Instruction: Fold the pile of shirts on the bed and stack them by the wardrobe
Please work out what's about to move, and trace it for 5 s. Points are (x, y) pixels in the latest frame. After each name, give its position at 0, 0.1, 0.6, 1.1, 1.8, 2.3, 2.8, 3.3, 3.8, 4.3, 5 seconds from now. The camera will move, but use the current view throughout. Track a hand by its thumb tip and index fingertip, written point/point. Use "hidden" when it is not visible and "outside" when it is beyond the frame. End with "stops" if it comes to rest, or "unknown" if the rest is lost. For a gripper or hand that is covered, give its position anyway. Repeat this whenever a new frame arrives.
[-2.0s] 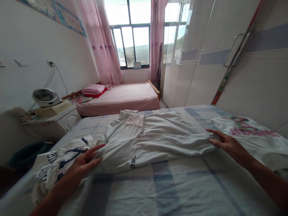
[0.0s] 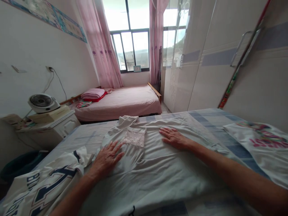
pale green T-shirt with black cursive lettering: (155, 165) (155, 163) (151, 165) (155, 163) (158, 160) (155, 160) (158, 161) (158, 159) (158, 159) (154, 155) (157, 160)
left hand: (122, 154)/(123, 145) (120, 151)/(121, 144) (119, 136)/(118, 132) (118, 185)/(125, 176) (105, 177)/(108, 173) (102, 180)/(110, 170) (103, 175)/(109, 167) (117, 180)/(123, 164) (124, 144)/(124, 136) (117, 129)/(115, 128) (108, 148)/(112, 143)
right hand: (164, 138)/(161, 131) (167, 129)/(167, 124) (166, 121)/(166, 117) (139, 134)/(139, 132) (171, 159)/(159, 157) (163, 153)/(160, 150) (158, 164)/(157, 167) (140, 185)/(133, 164) (147, 143)/(144, 134) (179, 118)/(175, 116) (198, 125)/(196, 124)

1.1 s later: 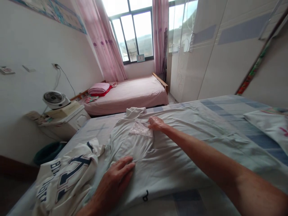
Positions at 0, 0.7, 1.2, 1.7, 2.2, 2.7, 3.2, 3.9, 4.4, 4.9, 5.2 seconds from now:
pale green T-shirt with black cursive lettering: (164, 153) (168, 150) (165, 151) (168, 151) (168, 149) (168, 149) (163, 145) (167, 151) (167, 158) (165, 156) (165, 156)
left hand: (130, 173)/(136, 165) (117, 166)/(119, 162) (114, 169)/(121, 160) (114, 164)/(119, 157) (128, 169)/(133, 154) (132, 135)/(131, 128) (124, 122)/(122, 120) (117, 140)/(120, 135) (115, 149)/(120, 143) (118, 138)/(119, 134) (125, 139)/(123, 146)
right hand: (146, 126)/(146, 123) (182, 150)/(169, 147) (173, 144)/(169, 140) (169, 155)/(168, 158) (152, 174)/(143, 154) (156, 134)/(151, 125) (189, 107)/(184, 105) (212, 114)/(208, 113) (227, 129)/(219, 127) (198, 126)/(195, 120) (160, 122)/(159, 118)

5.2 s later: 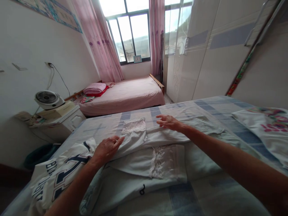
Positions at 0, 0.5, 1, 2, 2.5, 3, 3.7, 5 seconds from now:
pale green T-shirt with black cursive lettering: (162, 153) (162, 152) (164, 155) (165, 154) (165, 154) (164, 153) (170, 156) (202, 148)
left hand: (124, 137)/(122, 144) (125, 143)/(124, 133) (129, 150)/(131, 139) (132, 154)/(133, 143) (120, 163)/(117, 152) (110, 166)/(102, 170) (127, 134)/(125, 130) (196, 159)/(192, 141)
right hand: (158, 121)/(156, 118) (143, 118)/(141, 114) (157, 132)/(156, 124) (179, 140)/(173, 128) (169, 148)/(165, 133) (161, 160)/(155, 146) (167, 143)/(161, 136) (199, 136)/(193, 127)

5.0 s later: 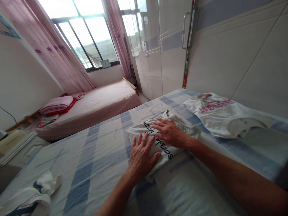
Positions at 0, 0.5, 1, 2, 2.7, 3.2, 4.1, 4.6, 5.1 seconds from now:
pale green T-shirt with black cursive lettering: (162, 141) (161, 137) (164, 141) (161, 143) (175, 164) (222, 57) (215, 120) stops
white T-shirt with navy IOKR lettering: (29, 197) (29, 197) (29, 197) (29, 197) (29, 197) (29, 197) (29, 197) (22, 203) (10, 212)
left hand: (159, 153)/(154, 137) (159, 158)/(159, 145) (146, 141)/(144, 132) (145, 128)/(141, 129) (142, 142)/(140, 121) (189, 73)/(176, 56) (104, 151)/(106, 146) unknown
right hand: (159, 131)/(154, 124) (163, 116)/(160, 115) (154, 131)/(151, 122) (176, 142)/(177, 143) (206, 175)/(191, 162) (244, 58)/(228, 57) (149, 99)/(139, 88) (143, 135)/(142, 128) (143, 136)/(142, 129)

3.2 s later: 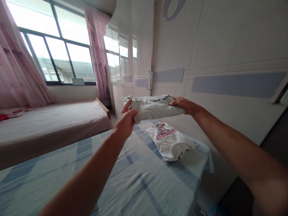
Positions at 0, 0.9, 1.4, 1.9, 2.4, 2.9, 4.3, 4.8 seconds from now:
pale green T-shirt with black cursive lettering: (154, 108) (164, 141) stops
white T-shirt with navy IOKR lettering: hidden hidden hidden hidden outside outside (49, 197) outside
left hand: (139, 113)/(133, 100) (29, 205)/(36, 195) unknown
right hand: (170, 107)/(164, 104) (111, 128)/(103, 118) (102, 168)/(103, 159) (102, 169)/(103, 160) (104, 161)/(103, 156) (101, 172)/(101, 162) (132, 173)/(122, 175) unknown

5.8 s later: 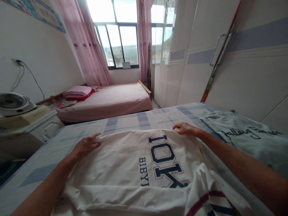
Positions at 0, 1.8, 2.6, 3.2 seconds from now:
white T-shirt with navy IOKR lettering: (137, 171) (141, 169) (139, 168) (138, 161)
right hand: (175, 132)/(173, 131) (209, 151)/(197, 140) (165, 131)/(165, 124) (153, 121)/(153, 117)

